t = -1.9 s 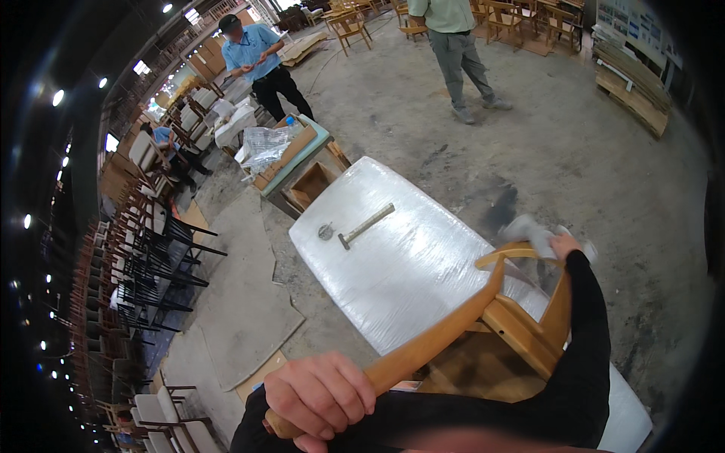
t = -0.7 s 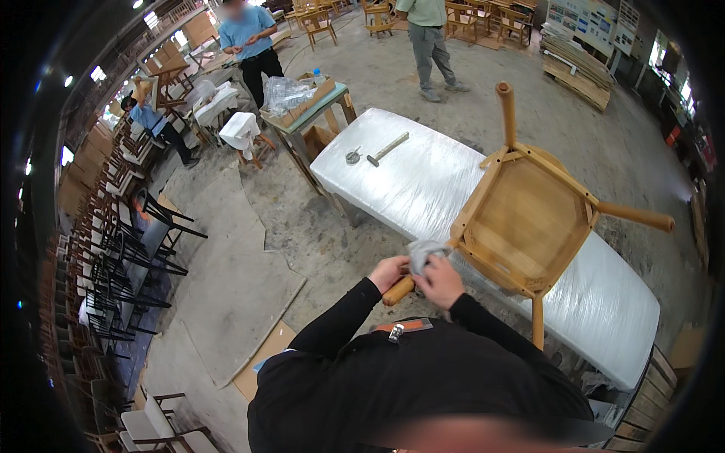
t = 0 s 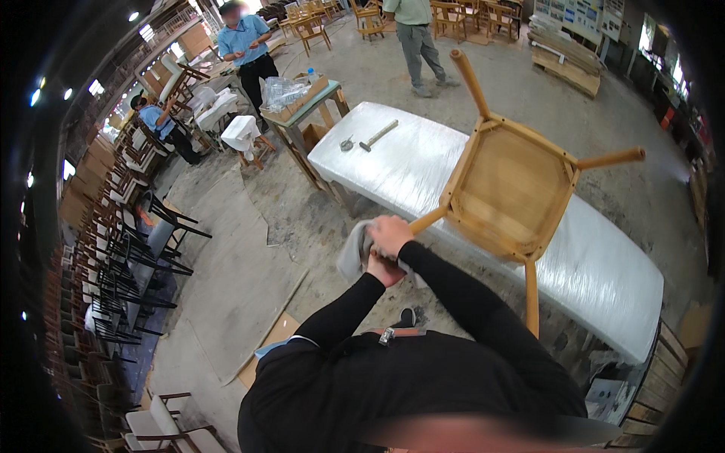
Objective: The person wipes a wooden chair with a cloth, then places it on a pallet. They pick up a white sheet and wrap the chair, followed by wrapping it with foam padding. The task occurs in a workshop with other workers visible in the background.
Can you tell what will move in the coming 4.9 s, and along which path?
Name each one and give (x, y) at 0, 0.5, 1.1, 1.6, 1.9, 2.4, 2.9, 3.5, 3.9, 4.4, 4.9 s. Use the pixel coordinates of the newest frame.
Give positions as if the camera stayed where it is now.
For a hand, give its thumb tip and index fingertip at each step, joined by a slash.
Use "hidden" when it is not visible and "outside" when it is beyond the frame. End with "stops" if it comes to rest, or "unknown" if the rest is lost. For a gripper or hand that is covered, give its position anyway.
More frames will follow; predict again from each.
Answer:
light wooden chair: (510, 190) (511, 191) (516, 192) (519, 199) (513, 192) (517, 192) (509, 183) (515, 180) (516, 191) (526, 191) (515, 226)
grey wiping cloth: (358, 249) (366, 231) (535, 328) (531, 308) (513, 305) (519, 299) (515, 217) (569, 268) (577, 270) stops
left hand: (376, 239)/(400, 239) (374, 238)/(394, 244) (396, 245)/(401, 236) (388, 237)/(397, 227) (384, 236)/(378, 239) (384, 235)/(383, 225) (380, 246)/(376, 237) (440, 210)/(449, 196) (539, 113)/(534, 111) (540, 139)/(534, 147) (532, 151)/(529, 158)
right hand: (368, 233)/(374, 230) (387, 213)/(396, 219) (548, 318)/(542, 329) (525, 333)/(527, 334) (554, 321)/(544, 319) (550, 302)/(545, 303) (524, 235)/(524, 235) (582, 258)/(591, 250) (515, 312)/(535, 300) (509, 317)/(524, 310) (487, 369)/(509, 354)

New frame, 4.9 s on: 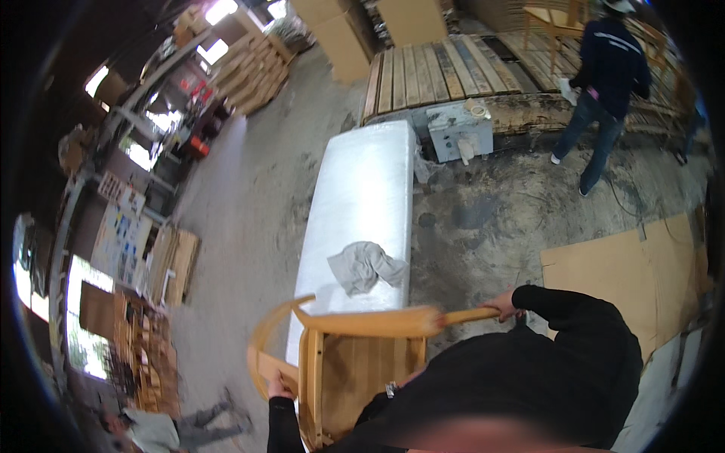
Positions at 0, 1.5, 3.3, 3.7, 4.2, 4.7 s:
light wooden chair: (357, 374) (516, 17) (443, 8) (440, 10) (429, 16) (430, 18)
left hand: (274, 366)/(282, 365) outside outside outside (391, 7)/(389, 14) (511, 151)/(515, 155)
right hand: (499, 323)/(476, 308) (566, 55)/(550, 53) (462, 56)/(463, 53) (456, 52)/(458, 48) (455, 58)/(455, 53) (521, 98)/(525, 99)

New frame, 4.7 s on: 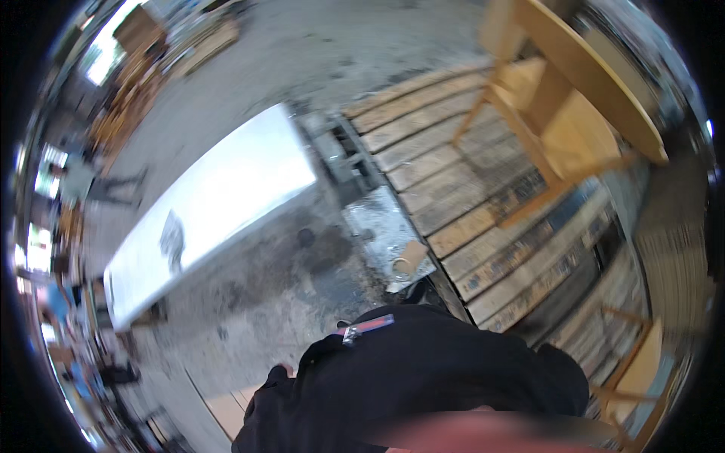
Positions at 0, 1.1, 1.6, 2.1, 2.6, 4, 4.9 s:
grey wiping cloth: (172, 240) (172, 240) (177, 264) (148, 393) (149, 390) hidden hidden
left hand: (286, 357)/(285, 361) (239, 399)/(254, 409) (237, 397)/(253, 392) (148, 398)/(147, 389) (140, 416)/(145, 417) (158, 382)/(162, 381) (246, 332)/(248, 326)
right hand: (478, 332)/(482, 336) (208, 225)/(209, 207) (182, 281)/(177, 267) (138, 390)/(131, 390) (140, 393)/(145, 395) (104, 378)/(105, 379) unknown

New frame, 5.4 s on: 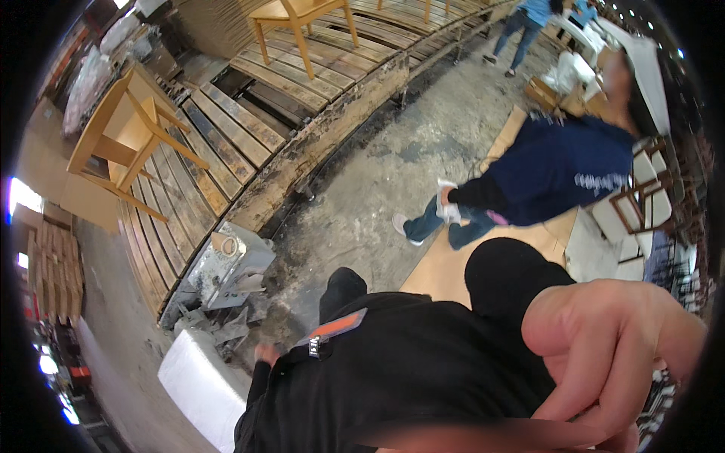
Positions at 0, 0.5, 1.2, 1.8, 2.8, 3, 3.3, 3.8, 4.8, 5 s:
white foam sheet: hidden hidden hidden (589, 76) (589, 76) (598, 81) (606, 75) (567, 54) (520, 30) (516, 14)
left hand: (277, 332)/(275, 334) (295, 167)/(292, 169) (389, 58)/(387, 58) (479, 14)/(475, 13) (543, 29)/(542, 28) (558, 41)/(556, 41) (585, 58)/(584, 62) (577, 45)/(577, 46) (520, 32)/(517, 34) (508, 21)/(505, 23)

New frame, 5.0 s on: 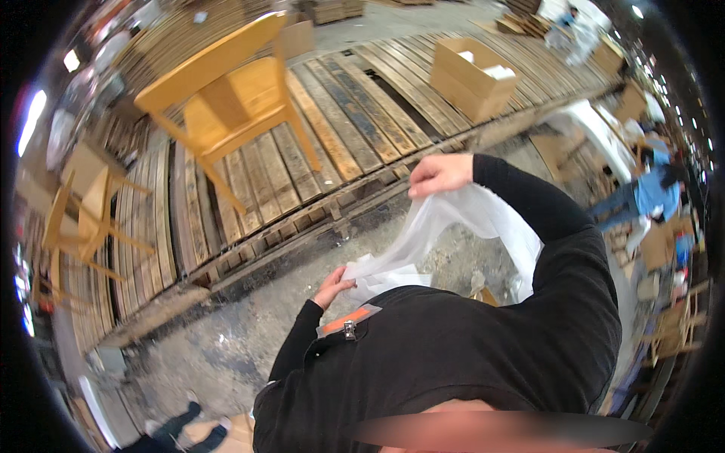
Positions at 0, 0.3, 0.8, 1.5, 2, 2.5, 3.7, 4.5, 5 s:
white foam sheet: (447, 221) (379, 194) (313, 146) (270, 128) (211, 110) (226, 99) (217, 106) (226, 102) (239, 91)
left hand: (354, 278)/(357, 270) (313, 265)/(319, 260) (245, 229)/(251, 233) (190, 205)/(190, 209) (111, 118)/(111, 120) (125, 101)/(128, 107) (161, 93)/(157, 73) (160, 115)/(148, 92) (161, 118)/(148, 95)
right hand: (417, 202)/(426, 198) (348, 130)/(351, 127) (289, 51)/(289, 46) (286, 8)/(296, 4) (272, 2)/(286, 3) (263, 6)/(279, 9) (212, 92)/(190, 68) (271, 43)/(264, 14) outside/(296, 10)

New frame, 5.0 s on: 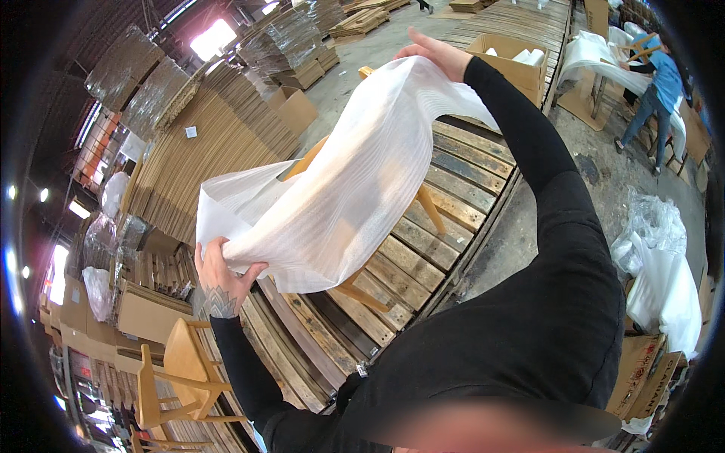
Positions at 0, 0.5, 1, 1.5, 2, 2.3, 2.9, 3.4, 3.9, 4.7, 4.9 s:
white foam sheet: (346, 187) (329, 191) (313, 208) (314, 189) (337, 163) (332, 165) (340, 168) (357, 149) (349, 140) (270, 100) (293, 134)
open cardboard box of white rolls: (510, 66) (510, 66) (510, 66) (510, 66) (510, 66) (510, 66) (510, 66) (510, 66) (510, 66) (501, 82) (497, 90)
left hand: (265, 264)/(225, 240) (263, 265)/(218, 244) (264, 265)/(222, 241) (249, 282)/(177, 249) (306, 234)/(275, 224) (322, 221)/(284, 213) (316, 224)/(281, 212) (291, 244)/(272, 227) (309, 209)/(258, 175) (320, 170)/(276, 151) (312, 180)/(268, 162)
right hand: (400, 44)/(392, 60) (362, 56)/(359, 50) (329, 175)/(288, 139) (347, 206)/(327, 169) (360, 177)/(349, 140) (365, 162)/(356, 127) (370, 148)/(364, 116) (440, 102)/(431, 65) (526, 73)/(526, 63) (474, 111)/(479, 116) (481, 102)/(484, 104)

